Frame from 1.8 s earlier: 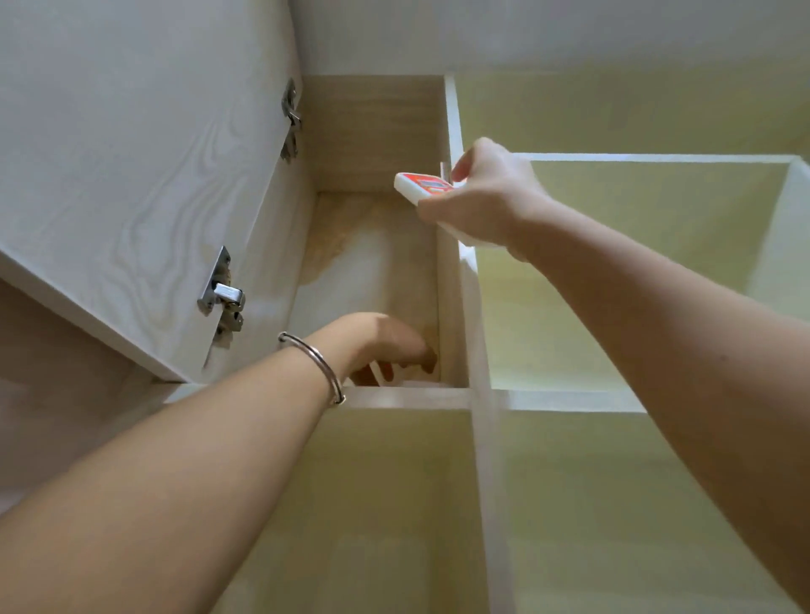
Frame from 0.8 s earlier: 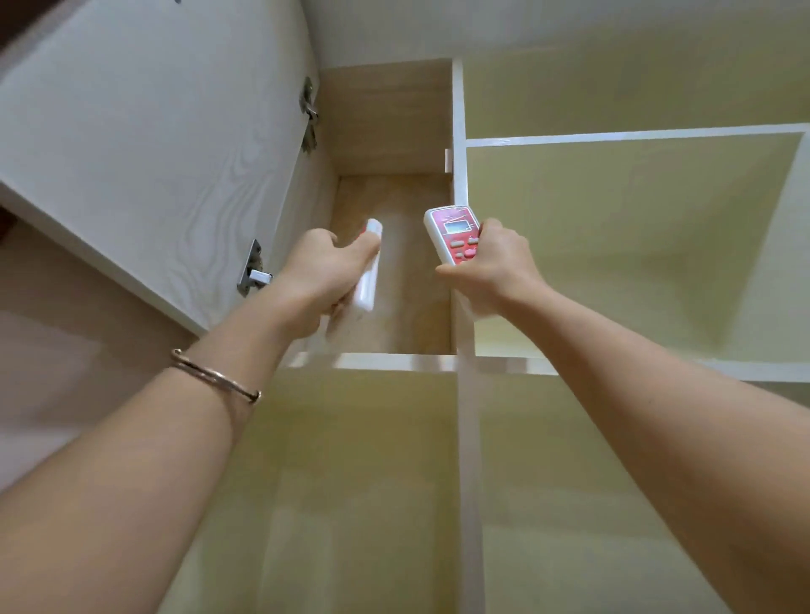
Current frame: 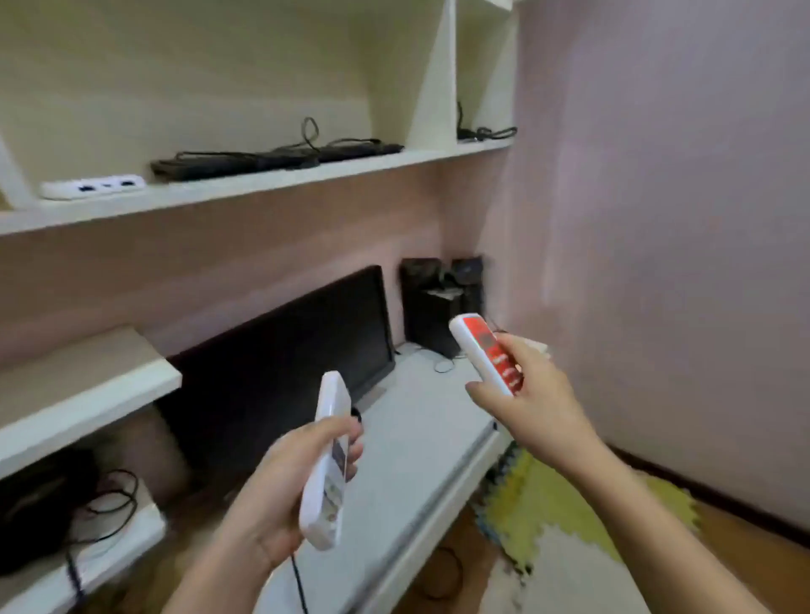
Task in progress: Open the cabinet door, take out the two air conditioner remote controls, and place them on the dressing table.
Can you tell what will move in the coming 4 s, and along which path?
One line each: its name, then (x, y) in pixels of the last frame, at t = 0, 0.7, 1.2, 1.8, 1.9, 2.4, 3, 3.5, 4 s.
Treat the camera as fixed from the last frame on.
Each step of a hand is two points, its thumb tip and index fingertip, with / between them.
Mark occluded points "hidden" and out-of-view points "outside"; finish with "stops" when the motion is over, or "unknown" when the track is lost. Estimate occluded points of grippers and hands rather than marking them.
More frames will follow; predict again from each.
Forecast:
red and white air conditioner remote: (328, 460) outside outside hidden hidden hidden hidden hidden hidden
left hand: (362, 428)/(368, 425) outside unknown

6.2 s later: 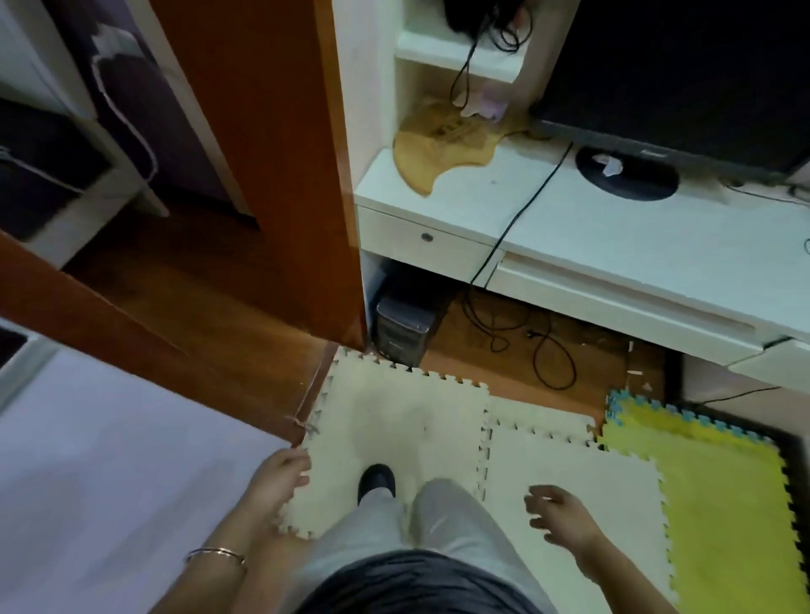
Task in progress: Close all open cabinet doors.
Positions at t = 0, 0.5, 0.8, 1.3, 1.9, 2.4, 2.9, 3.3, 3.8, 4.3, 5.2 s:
left hand: (308, 464)/(312, 464) (332, 394)/(339, 394) (334, 356)/(345, 355) (387, 205)/(391, 208) outside unknown
right hand: (527, 508)/(527, 503) (544, 420)/(549, 418) (529, 330)/(528, 333) (489, 225)/(484, 229) outside unknown

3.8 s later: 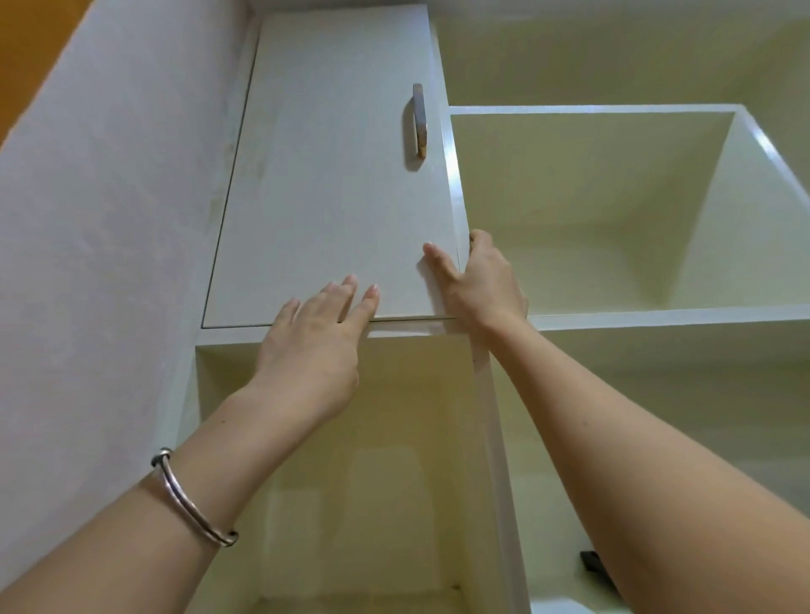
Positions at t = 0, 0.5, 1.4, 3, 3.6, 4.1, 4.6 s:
white cabinet door with metal handle: (335, 171) (345, 156) hidden hidden hidden hidden hidden
left hand: (332, 341)/(374, 262) (340, 358)/(358, 279) unknown
right hand: (430, 236)/(467, 235) (440, 256)/(460, 255) unknown

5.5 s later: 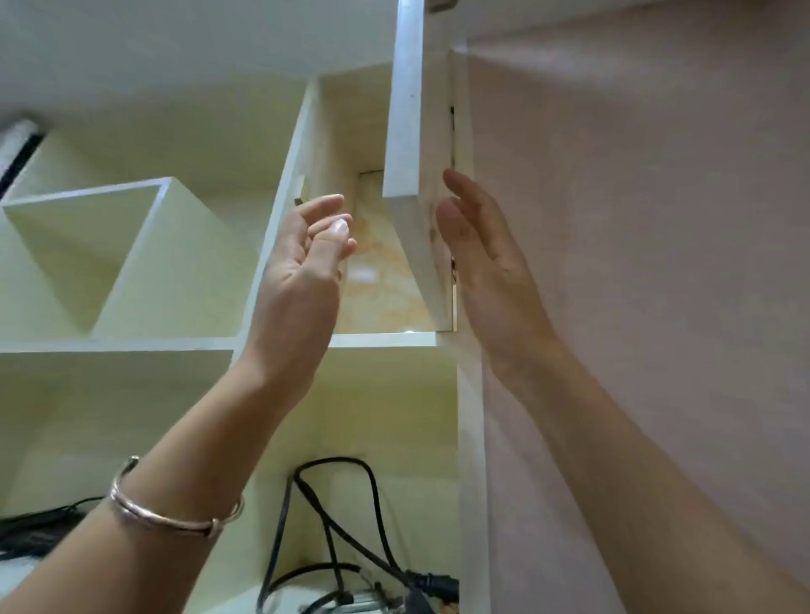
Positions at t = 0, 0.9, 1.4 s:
white cabinet door with metal handle: (424, 146) (348, 182) (365, 208)
left hand: (343, 216)/(359, 193) (255, 285)/(236, 262) (277, 308)/(250, 311)
right hand: (441, 201)/(432, 165) (321, 306)/(333, 273) (339, 313)/(337, 291)

